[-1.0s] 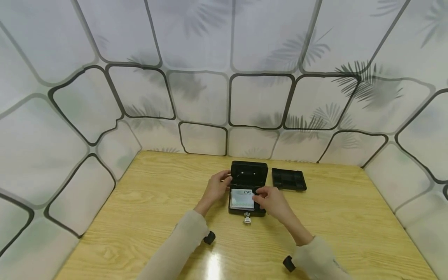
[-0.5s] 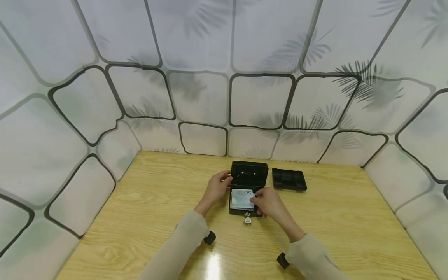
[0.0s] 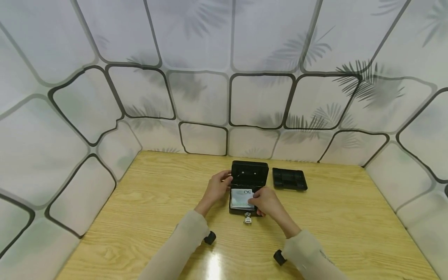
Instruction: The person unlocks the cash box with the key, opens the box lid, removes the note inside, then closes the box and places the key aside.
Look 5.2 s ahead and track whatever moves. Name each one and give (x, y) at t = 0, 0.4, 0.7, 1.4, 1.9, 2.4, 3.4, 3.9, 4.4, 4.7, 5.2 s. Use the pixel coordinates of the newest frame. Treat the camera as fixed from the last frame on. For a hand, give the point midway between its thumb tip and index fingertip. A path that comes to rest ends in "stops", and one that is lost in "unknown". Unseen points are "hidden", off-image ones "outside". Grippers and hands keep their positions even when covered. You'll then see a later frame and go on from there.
green 50 banknote: (242, 198) (241, 198) (241, 197) (242, 195) (244, 192) (249, 187) (294, 187) (297, 198) (291, 204) (287, 207) (285, 208)
right hand: (249, 203) (248, 199) (247, 198) (248, 198) (251, 194) (257, 191) (302, 191) (305, 201) (298, 207) (294, 210) (293, 212)

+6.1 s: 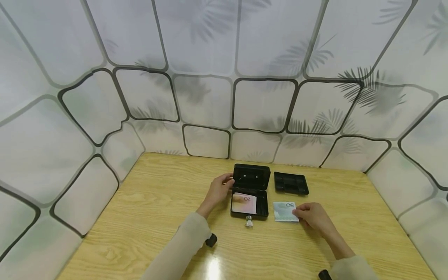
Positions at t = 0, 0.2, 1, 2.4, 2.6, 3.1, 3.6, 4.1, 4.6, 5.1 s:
right hand: (294, 212) (293, 210) (287, 197) (253, 200) (251, 204) (250, 209) stops

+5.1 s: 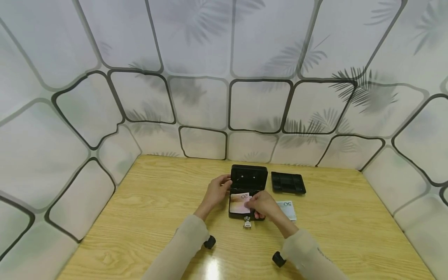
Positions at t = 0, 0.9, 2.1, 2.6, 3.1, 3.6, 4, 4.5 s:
orange-pink 20 banknote: (240, 203) (243, 197) (264, 185) (278, 187) (295, 189) (313, 194) (323, 198) (318, 204)
right hand: (246, 207) (249, 200) (271, 190) (285, 192) (301, 194) (319, 198) (329, 201) (325, 209)

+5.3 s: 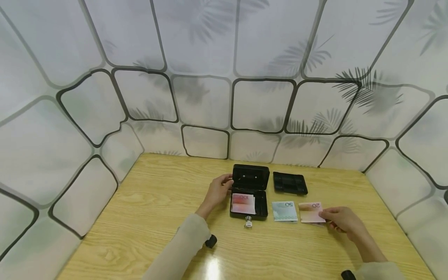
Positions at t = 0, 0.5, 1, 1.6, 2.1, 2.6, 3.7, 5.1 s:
right hand: (319, 215) (318, 216) (318, 216) (322, 205) (308, 201) (286, 198) (252, 203) (249, 205)

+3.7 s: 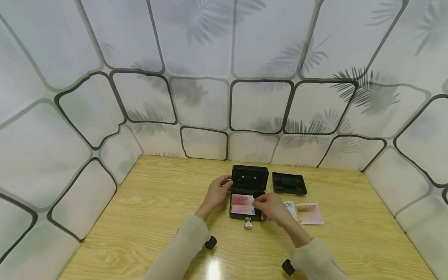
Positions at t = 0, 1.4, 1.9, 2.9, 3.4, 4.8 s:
red 100 banknote: (243, 205) (242, 202) (242, 200) (247, 190) (256, 188) (302, 190)
right hand: (252, 203) (248, 206) (249, 207) (255, 195) (264, 195) (313, 200)

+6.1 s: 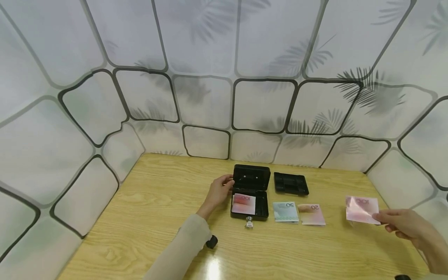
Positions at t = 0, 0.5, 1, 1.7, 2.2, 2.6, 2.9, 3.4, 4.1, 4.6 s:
red 100 banknote: (363, 210) (348, 215) (340, 215) stops
right hand: (370, 218) (357, 221) (350, 219) (348, 221) (354, 211) (347, 206) (339, 204) (314, 201) (282, 197) (261, 200)

